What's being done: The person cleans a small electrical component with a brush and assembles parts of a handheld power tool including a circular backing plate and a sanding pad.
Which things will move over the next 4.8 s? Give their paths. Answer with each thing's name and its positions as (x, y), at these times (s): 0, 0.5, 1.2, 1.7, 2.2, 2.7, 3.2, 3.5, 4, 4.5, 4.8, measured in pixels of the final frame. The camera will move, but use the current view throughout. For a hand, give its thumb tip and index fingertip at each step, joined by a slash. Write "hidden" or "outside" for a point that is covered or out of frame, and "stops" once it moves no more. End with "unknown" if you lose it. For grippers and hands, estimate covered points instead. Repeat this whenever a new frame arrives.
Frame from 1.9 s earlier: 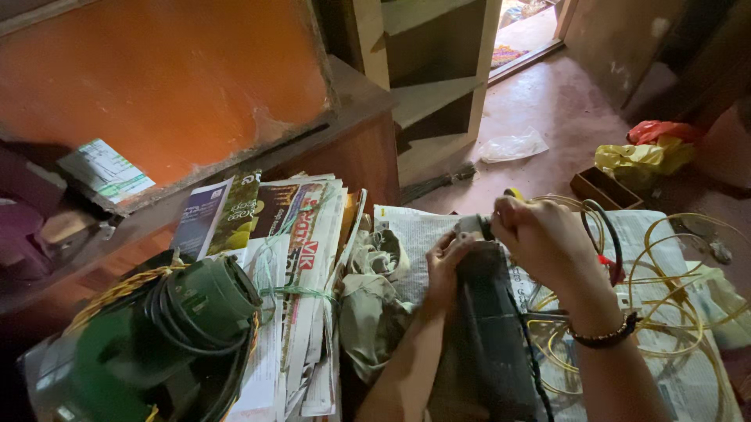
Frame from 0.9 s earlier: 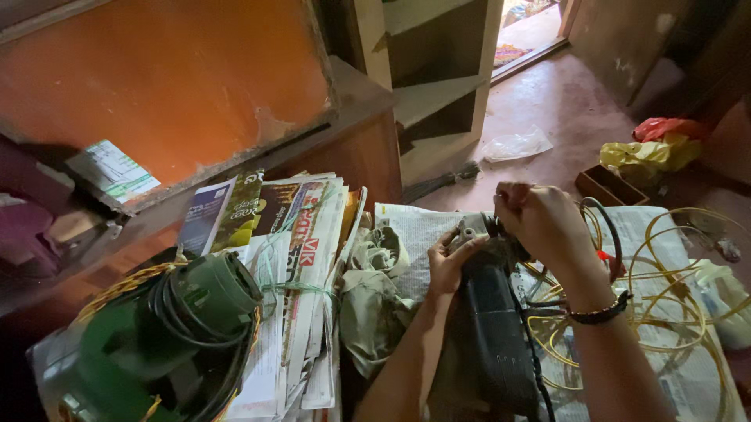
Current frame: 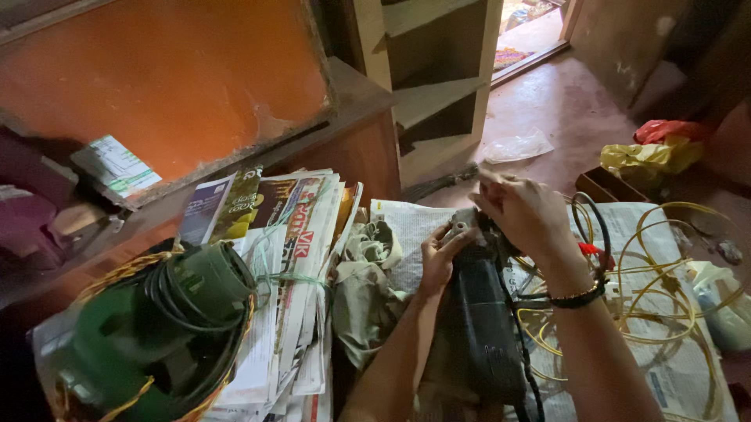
black angle grinder with sanding pad: (485, 300) (486, 302) (482, 299) (482, 303) (480, 298) (483, 302) (480, 299) (483, 305) (463, 281) (454, 283) (462, 285)
red-handled paintbrush: (488, 188) (485, 203) (497, 190) (491, 195) (496, 201) (508, 186) (508, 183) (520, 190) (625, 161) (546, 185) (552, 172)
left hand: (465, 234)/(467, 222) (469, 236)/(471, 224) (460, 232)/(465, 223) (461, 235)/(464, 226) (457, 233)/(459, 222) (464, 234)/(464, 222) (467, 235)/(465, 220) (474, 238)/(470, 223) (427, 237)/(462, 220) (412, 239)/(447, 211) (423, 237)/(451, 229)
right hand: (471, 189)/(477, 184) (475, 205)/(487, 208) (480, 190)/(493, 197) (477, 204)/(492, 218) (477, 197)/(481, 193) (484, 186)/(490, 191) (484, 174)/(490, 168) (494, 181)/(498, 174) (587, 132)/(593, 101) (497, 194)/(492, 205) (498, 182)/(500, 180)

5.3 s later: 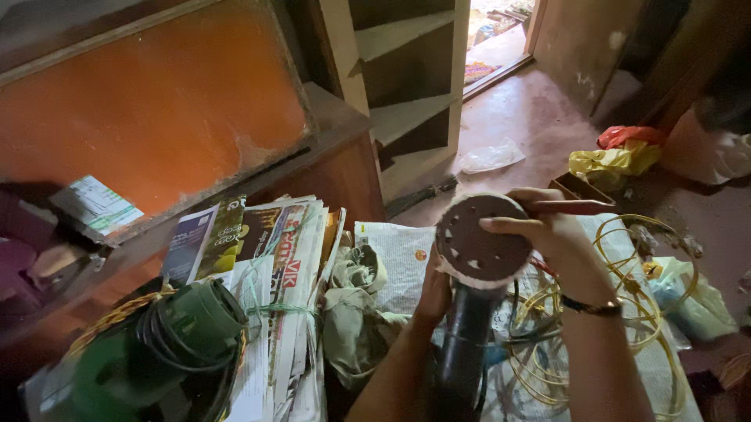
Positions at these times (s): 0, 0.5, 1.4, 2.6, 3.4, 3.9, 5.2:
red-handled paintbrush: (546, 207) (540, 204) (509, 209) (482, 220) (493, 213) (473, 221) (499, 219)
left hand: (440, 259)/(448, 240) (481, 324)/(488, 274) (456, 282)/(486, 274) (461, 274)/(487, 290) (465, 275)/(487, 279) stops
right hand: (488, 226)/(488, 211) (495, 215)/(508, 223) (478, 196)/(476, 192) (453, 214)/(454, 209) (477, 194)/(478, 191) (448, 215)/(454, 201) (466, 211)/(462, 203)

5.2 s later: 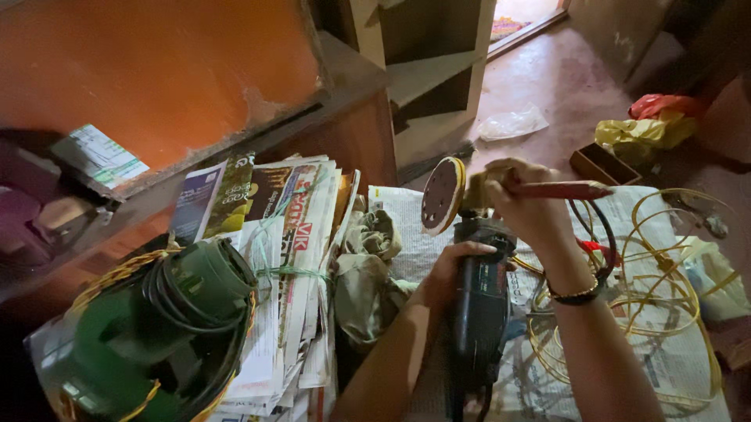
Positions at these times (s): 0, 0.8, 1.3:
red-handled paintbrush: (528, 190) (510, 197) (509, 200)
right hand: (492, 180)/(487, 170) (482, 188)/(481, 186) (472, 202)/(475, 203)

